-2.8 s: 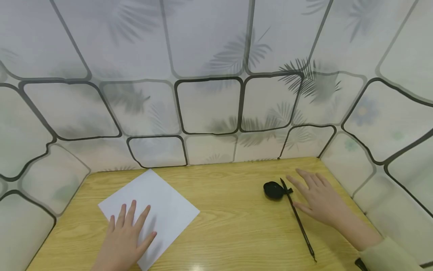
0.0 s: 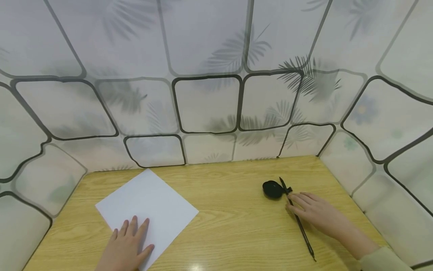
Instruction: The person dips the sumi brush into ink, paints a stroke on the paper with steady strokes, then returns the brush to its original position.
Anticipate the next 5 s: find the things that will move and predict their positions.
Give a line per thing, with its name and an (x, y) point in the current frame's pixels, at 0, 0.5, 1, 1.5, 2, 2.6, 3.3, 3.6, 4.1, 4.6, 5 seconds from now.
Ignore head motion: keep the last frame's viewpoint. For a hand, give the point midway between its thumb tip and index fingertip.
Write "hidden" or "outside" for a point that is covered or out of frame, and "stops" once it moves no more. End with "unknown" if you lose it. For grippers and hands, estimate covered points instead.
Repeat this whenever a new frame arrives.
white sheet of paper: (146, 214) (149, 214) (154, 214) (158, 214) (163, 213) (166, 213) (167, 213) (169, 213) (175, 214) (180, 214) (184, 213)
dark sumi brush: (296, 215) (296, 215) (296, 215) (296, 215) (296, 215) (296, 215) (296, 214) (295, 213) (293, 210) (290, 205) (286, 200)
right hand: (296, 209) (295, 209) (293, 211) (293, 211) (292, 210) (292, 211) (292, 210) (291, 209) (291, 205) (288, 198) (285, 193)

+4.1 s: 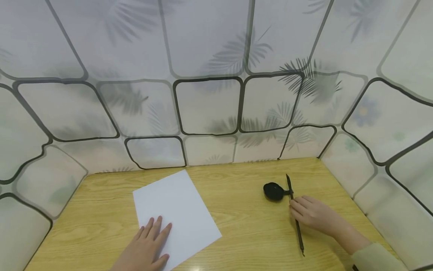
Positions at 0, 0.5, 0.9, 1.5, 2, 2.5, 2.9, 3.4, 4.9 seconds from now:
white sheet of paper: (175, 215) (181, 216) (185, 215) (190, 215) (193, 214) (198, 214) (202, 213) (207, 213) hidden
dark sumi brush: (294, 212) (291, 207) (287, 202) (284, 197) (283, 194) (285, 192) (289, 190) (295, 188) (308, 179)
left hand: (170, 240) (174, 240) (177, 239) (181, 238) (183, 236) (190, 234) (193, 232) (198, 230) unknown
right hand: (292, 207) (289, 200) (286, 195) (282, 190) (283, 186) (284, 184) (286, 182) (290, 181) (298, 178)

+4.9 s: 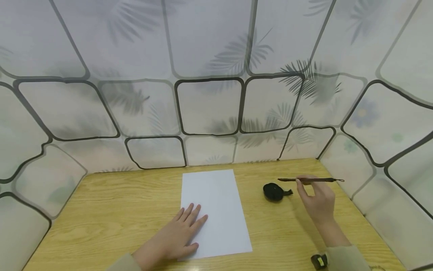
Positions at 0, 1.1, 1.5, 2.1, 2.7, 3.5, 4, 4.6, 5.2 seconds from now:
dark sumi brush: (308, 180) (310, 177) (307, 177) (306, 178) (306, 178) (311, 178) (316, 177) (318, 175) (322, 177)
right hand: (298, 178) (300, 178) (298, 179) (298, 181) (298, 181) (302, 179) (308, 178) (309, 176) (314, 178)

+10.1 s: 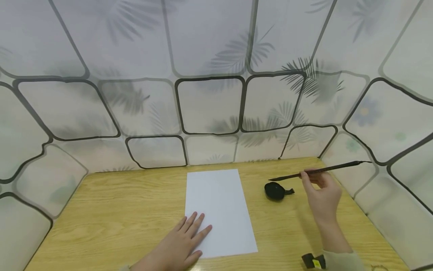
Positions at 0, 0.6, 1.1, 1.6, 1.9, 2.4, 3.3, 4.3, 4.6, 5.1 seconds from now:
dark sumi brush: (315, 172) (304, 170) (290, 170) (276, 173) (270, 173) (254, 174) (234, 183) (226, 187) stops
right hand: (303, 171) (291, 169) (278, 171) (264, 173) (258, 174) (244, 176) (225, 183) (218, 188) stops

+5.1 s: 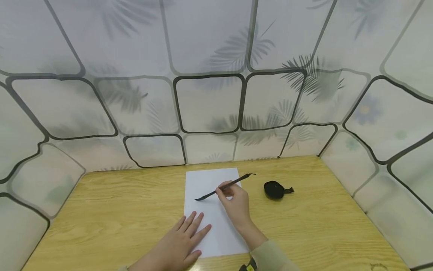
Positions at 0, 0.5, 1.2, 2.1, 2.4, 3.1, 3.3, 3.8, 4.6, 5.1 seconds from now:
dark sumi brush: (223, 187) (224, 188) (225, 187) (229, 187) (231, 185) (239, 185) (241, 185) (247, 185) (252, 185) (255, 185)
right hand: (216, 188) (217, 190) (218, 189) (222, 188) (224, 187) (232, 186) (234, 186) (238, 186) (244, 186) (247, 186)

